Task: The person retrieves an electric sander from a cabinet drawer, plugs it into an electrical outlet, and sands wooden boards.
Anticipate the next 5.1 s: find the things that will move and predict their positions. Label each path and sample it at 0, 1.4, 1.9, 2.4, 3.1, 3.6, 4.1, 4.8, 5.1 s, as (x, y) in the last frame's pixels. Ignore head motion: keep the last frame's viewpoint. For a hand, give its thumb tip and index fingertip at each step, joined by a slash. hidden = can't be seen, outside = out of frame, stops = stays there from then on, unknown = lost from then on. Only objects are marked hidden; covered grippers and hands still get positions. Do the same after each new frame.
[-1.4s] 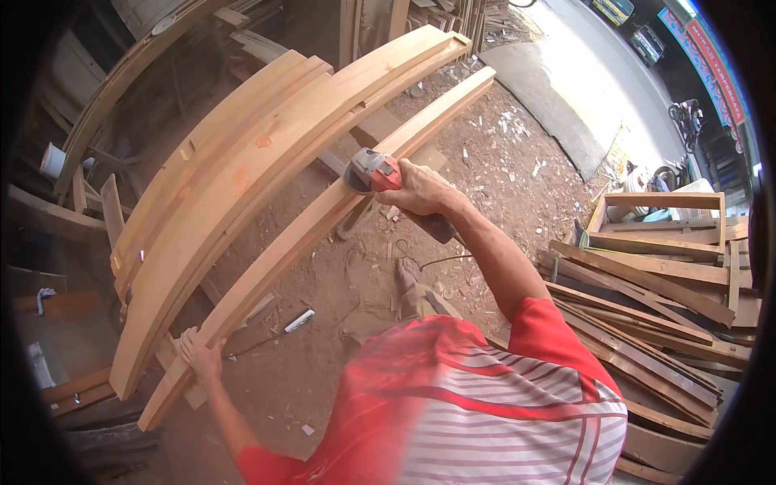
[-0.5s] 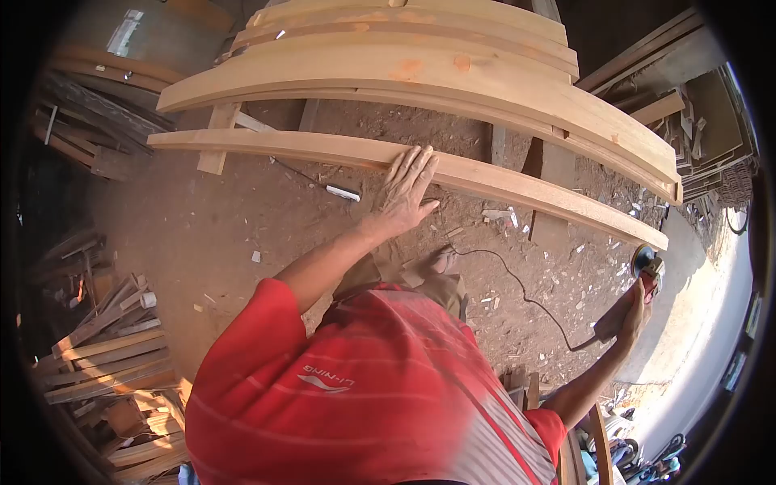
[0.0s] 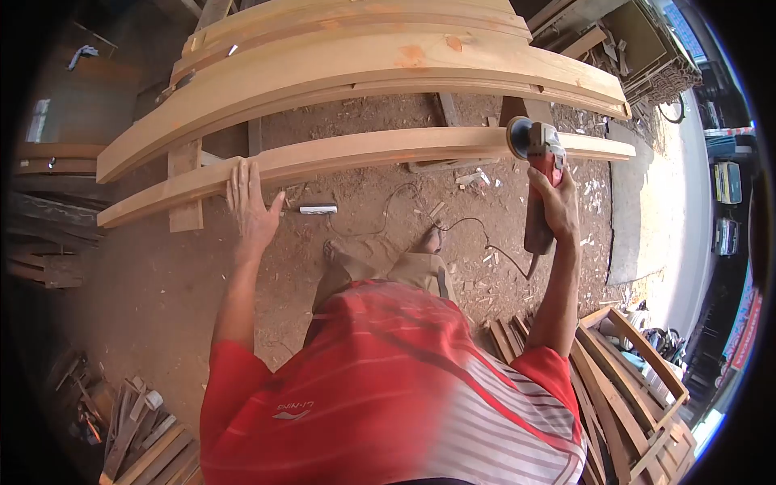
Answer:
red and grey electric disc sander: (543, 167) (398, 177) (190, 204) (323, 188) (127, 227) (150, 224) (174, 208) (105, 233) (113, 230)
left hand: (277, 194)/(250, 162) (183, 292)/(167, 289) (137, 225)/(117, 210) (140, 224)/(122, 206) (174, 302)/(171, 291) (181, 323)/(183, 323) (167, 315)/(170, 315) (146, 297)/(149, 296) (144, 312)/(146, 319)
right hand: (533, 172)/(544, 167) (378, 187)/(413, 173) (181, 224)/(210, 206) (297, 195)/(344, 188) (121, 245)/(142, 227) (137, 237)/(167, 226) (158, 220)/(193, 212) (100, 248)/(115, 233) (105, 241)/(124, 234)

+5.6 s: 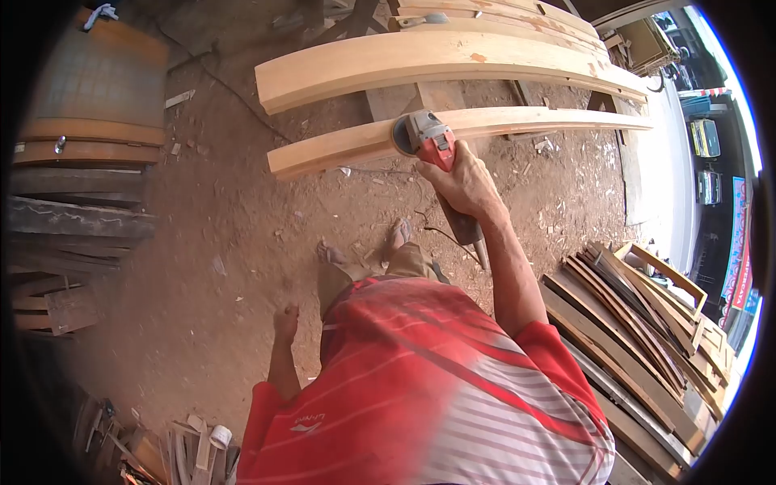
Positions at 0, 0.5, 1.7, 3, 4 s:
red and grey electric disc sander: (436, 150) (435, 147) (523, 142) (306, 171) (313, 173)
left hand: (294, 304)/(296, 309) (294, 291)/(292, 289) (317, 312)/(319, 315) (282, 326)/(283, 325) (285, 323)/(282, 321)
right hand: (422, 167)/(452, 162) (424, 166)/(453, 158) (513, 144)/(527, 148) (291, 195)/(332, 173) (296, 195)/(341, 176)

